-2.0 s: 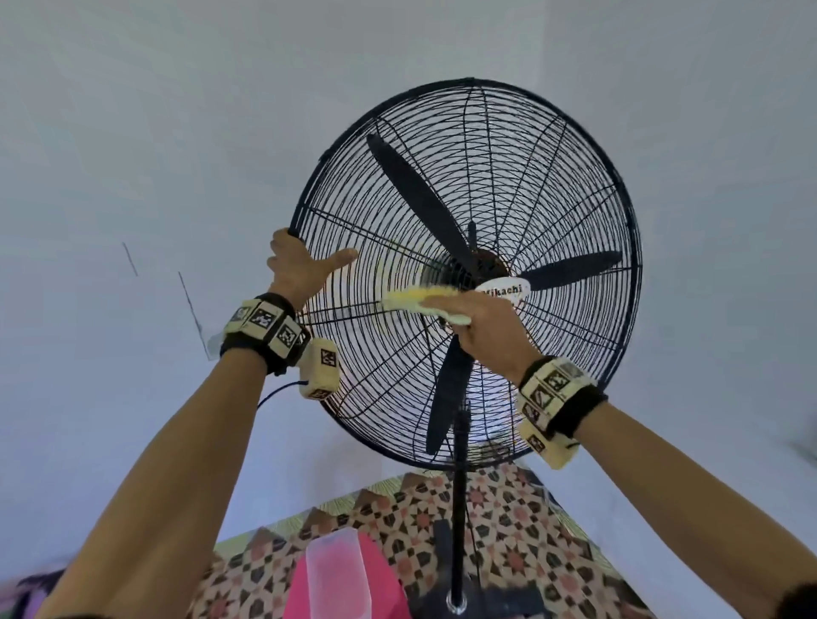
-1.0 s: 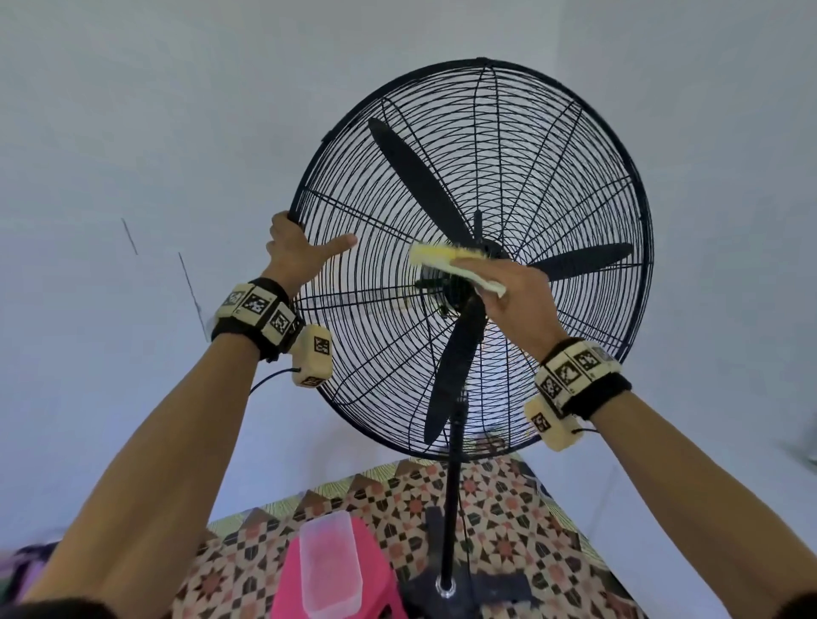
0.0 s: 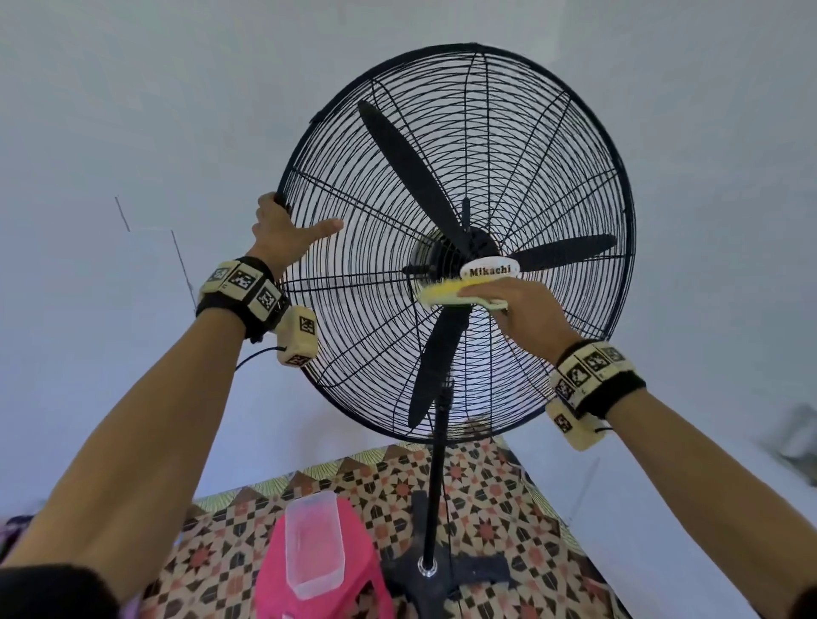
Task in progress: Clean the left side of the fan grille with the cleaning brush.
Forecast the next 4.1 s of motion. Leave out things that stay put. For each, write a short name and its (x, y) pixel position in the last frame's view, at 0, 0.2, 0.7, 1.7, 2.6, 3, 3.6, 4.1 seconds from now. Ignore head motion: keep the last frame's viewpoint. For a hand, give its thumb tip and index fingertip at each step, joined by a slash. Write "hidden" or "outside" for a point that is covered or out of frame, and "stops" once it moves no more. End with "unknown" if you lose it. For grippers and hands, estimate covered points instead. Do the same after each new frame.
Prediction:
yellow cleaning brush: (457, 294) (468, 261) (459, 290) (447, 278) (363, 285) (343, 291) (281, 296) (311, 288)
black pedestal fan: (462, 251) (464, 251) (450, 249) (398, 250) (394, 252) (390, 252) (389, 253) (382, 253)
left hand: (341, 216)/(280, 203) (341, 217)/(281, 202) (337, 224)/(284, 204) (313, 273)/(289, 243) (323, 314)/(291, 258) (321, 315)/(291, 258) (318, 327)/(295, 266) (316, 330)/(307, 279)
right hand: (486, 302)/(465, 287) (496, 284)/(477, 260) (485, 302)/(470, 280) (479, 267)/(468, 273) (375, 278)/(380, 286) (360, 285)/(362, 296) (291, 290)/(307, 303) (318, 280)/(332, 291)

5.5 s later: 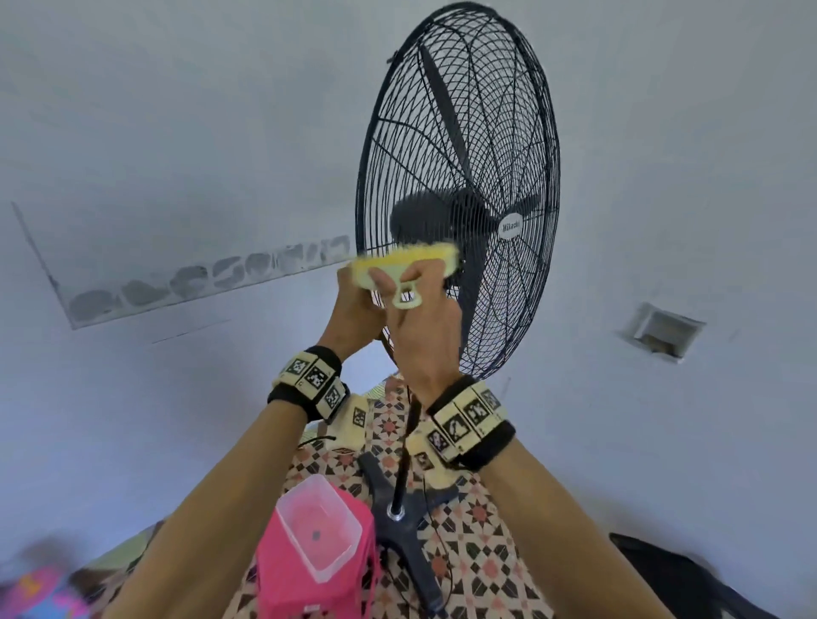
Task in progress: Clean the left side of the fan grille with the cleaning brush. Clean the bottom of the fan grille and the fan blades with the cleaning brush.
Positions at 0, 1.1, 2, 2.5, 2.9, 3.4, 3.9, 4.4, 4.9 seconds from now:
yellow cleaning brush: (405, 265) (412, 338) (424, 359) (454, 352) (440, 329) (436, 332) (441, 317) (437, 328) (455, 274)
black pedestal fan: (462, 212) (483, 216) (499, 217) (509, 217) (506, 217) stops
left hand: (414, 299)/(386, 287) (384, 204)/(375, 214) (402, 224)/(376, 229) (412, 226)/(390, 234) (402, 227)/(386, 234) (396, 226)/(379, 237) (387, 221)/(362, 227) (387, 223)/(359, 231) (404, 229)/(354, 232)
right hand: (387, 281)/(409, 279) (395, 365)/(415, 363) (421, 394)/(427, 390) (447, 372)/(460, 374) (438, 345)/(453, 346) (432, 342)/(446, 346) (438, 316)/(454, 327) (436, 305)/(446, 320) (463, 266)/(475, 283)

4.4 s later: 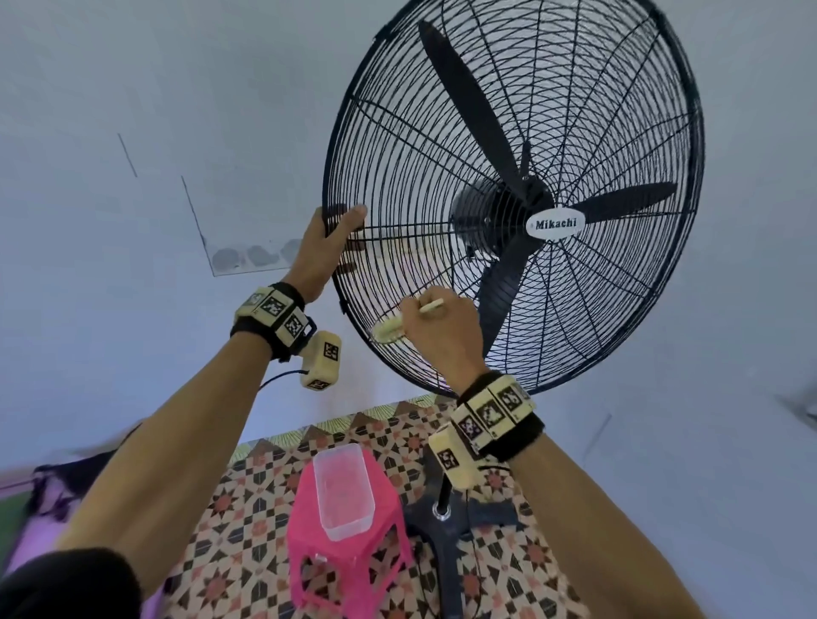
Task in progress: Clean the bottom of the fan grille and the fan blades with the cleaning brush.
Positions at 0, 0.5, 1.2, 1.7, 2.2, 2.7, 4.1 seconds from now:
yellow cleaning brush: (401, 324) (417, 267) (437, 302) (444, 251) (462, 255) (469, 280) (505, 240)
left hand: (363, 205)/(356, 213) (383, 213)/(351, 214) (390, 232)/(348, 216) (394, 248)/(346, 229) stops
right hand: (405, 299)/(415, 318) (432, 260)/(441, 281) (444, 279)/(454, 299) (452, 254)/(470, 272) (471, 250)/(488, 266) (477, 264)/(492, 281) (514, 251)/(530, 262)

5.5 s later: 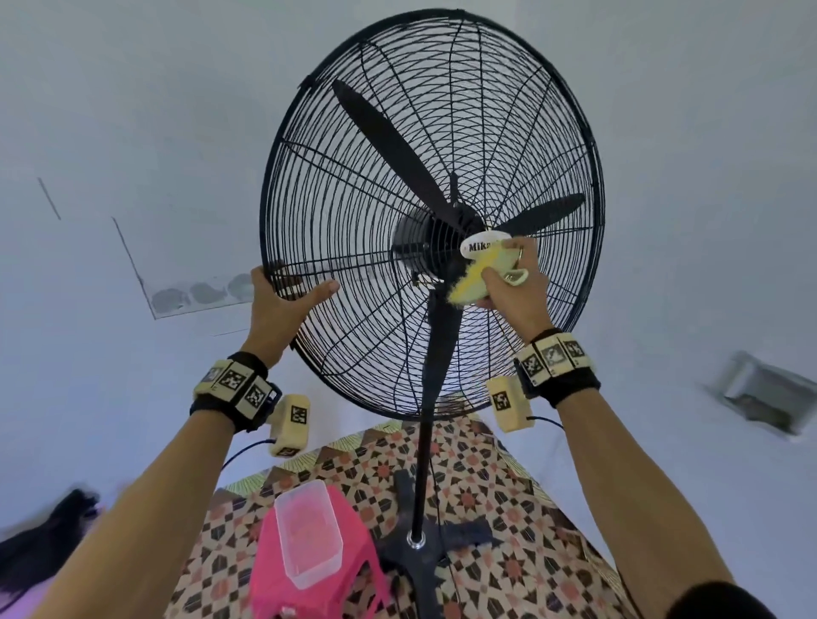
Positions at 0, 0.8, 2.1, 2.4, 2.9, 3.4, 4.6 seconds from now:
yellow cleaning brush: (483, 274) (468, 248) (428, 308) (424, 305) (381, 340) (384, 352) (339, 369)
black pedestal fan: (444, 232) (440, 232) (408, 233) (404, 234) stops
left hand: (336, 282)/(286, 266) (330, 282)/(282, 266) (330, 318)/(310, 307) (333, 325)/(310, 308) stops
right hand: (488, 273)/(504, 251) (470, 266)/(476, 251) (442, 302)/(455, 283) (436, 310)/(453, 291) (399, 338)/(406, 309) (403, 350)/(411, 324) (361, 372)/(378, 345)

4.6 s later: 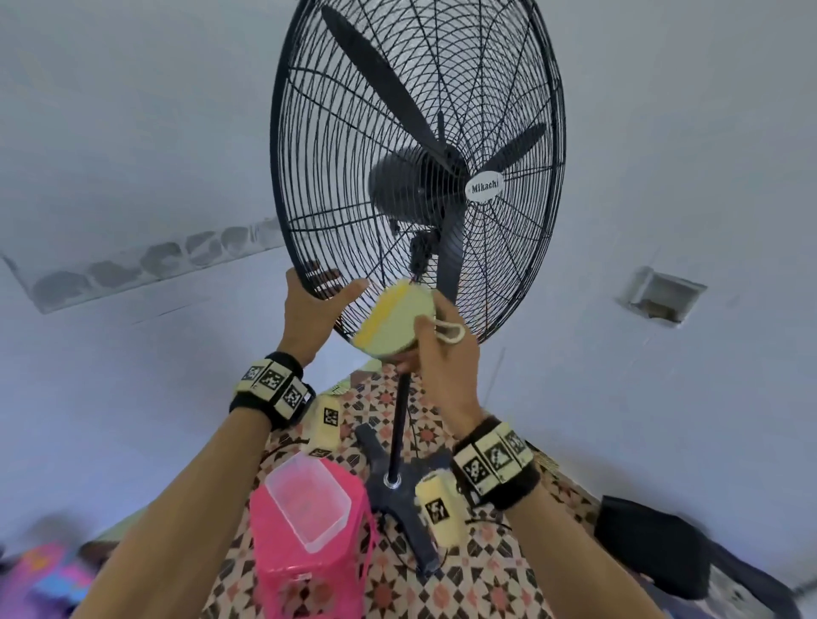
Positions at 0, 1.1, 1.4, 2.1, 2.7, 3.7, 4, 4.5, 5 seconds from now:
yellow cleaning brush: (397, 320) (376, 358) (367, 380) (376, 364) (410, 340) (414, 375) (406, 359) (400, 358) (447, 366)
black pedestal fan: (428, 179) (430, 179) (429, 180) (425, 181) (422, 182) (434, 182) (434, 184) (435, 184) (447, 186)
left hand: (363, 282)/(322, 269) (371, 284)/(328, 267) (373, 289)/(329, 269) (373, 289)/(331, 276) (372, 287)/(331, 274) (375, 291)/(333, 275) (382, 285)/(335, 267) (377, 286)/(334, 275) (372, 280)/(340, 277)
right hand: (426, 319)/(432, 291) (369, 373)/(366, 367) (368, 392)/(365, 398) (374, 369)/(372, 366) (410, 356)/(415, 351) (416, 383)/(414, 383) (405, 371)/(404, 368) (402, 370)/(398, 368) (453, 367)/(458, 373)

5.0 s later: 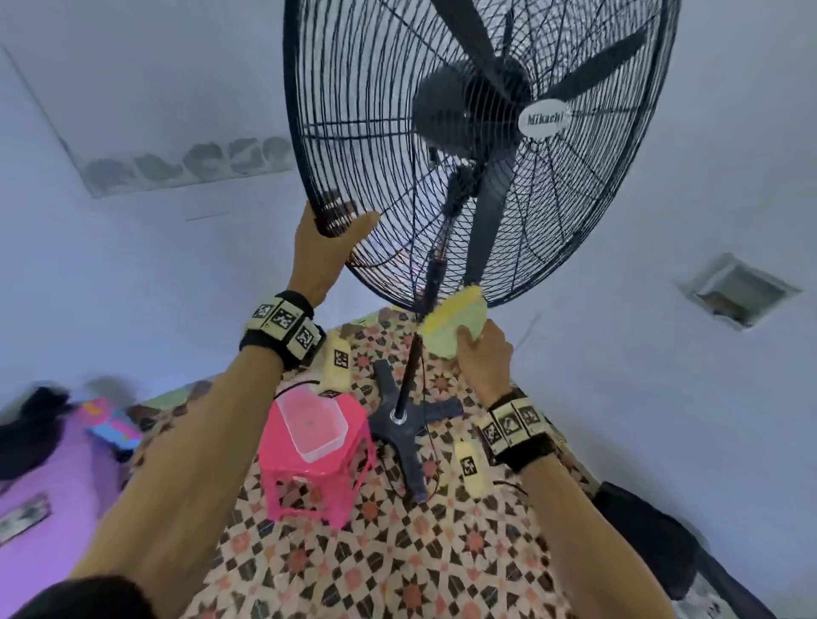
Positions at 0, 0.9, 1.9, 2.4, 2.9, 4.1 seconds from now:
yellow cleaning brush: (453, 322) (455, 293) (455, 269) (461, 268) (488, 265) (503, 244)
black pedestal fan: (486, 109) (523, 111) (519, 110) (518, 109) (516, 109) (512, 107)
left hand: (378, 211)/(350, 203) (408, 232)/(341, 243) (409, 239)/(351, 246) (407, 241)/(356, 244) (404, 245)/(349, 239) (440, 260)/(334, 268)
right hand: (459, 324)/(463, 331) (438, 357)/(445, 303) (459, 270)/(467, 282) (461, 264)/(469, 274) (478, 255)/(481, 261) (504, 228)/(506, 238)

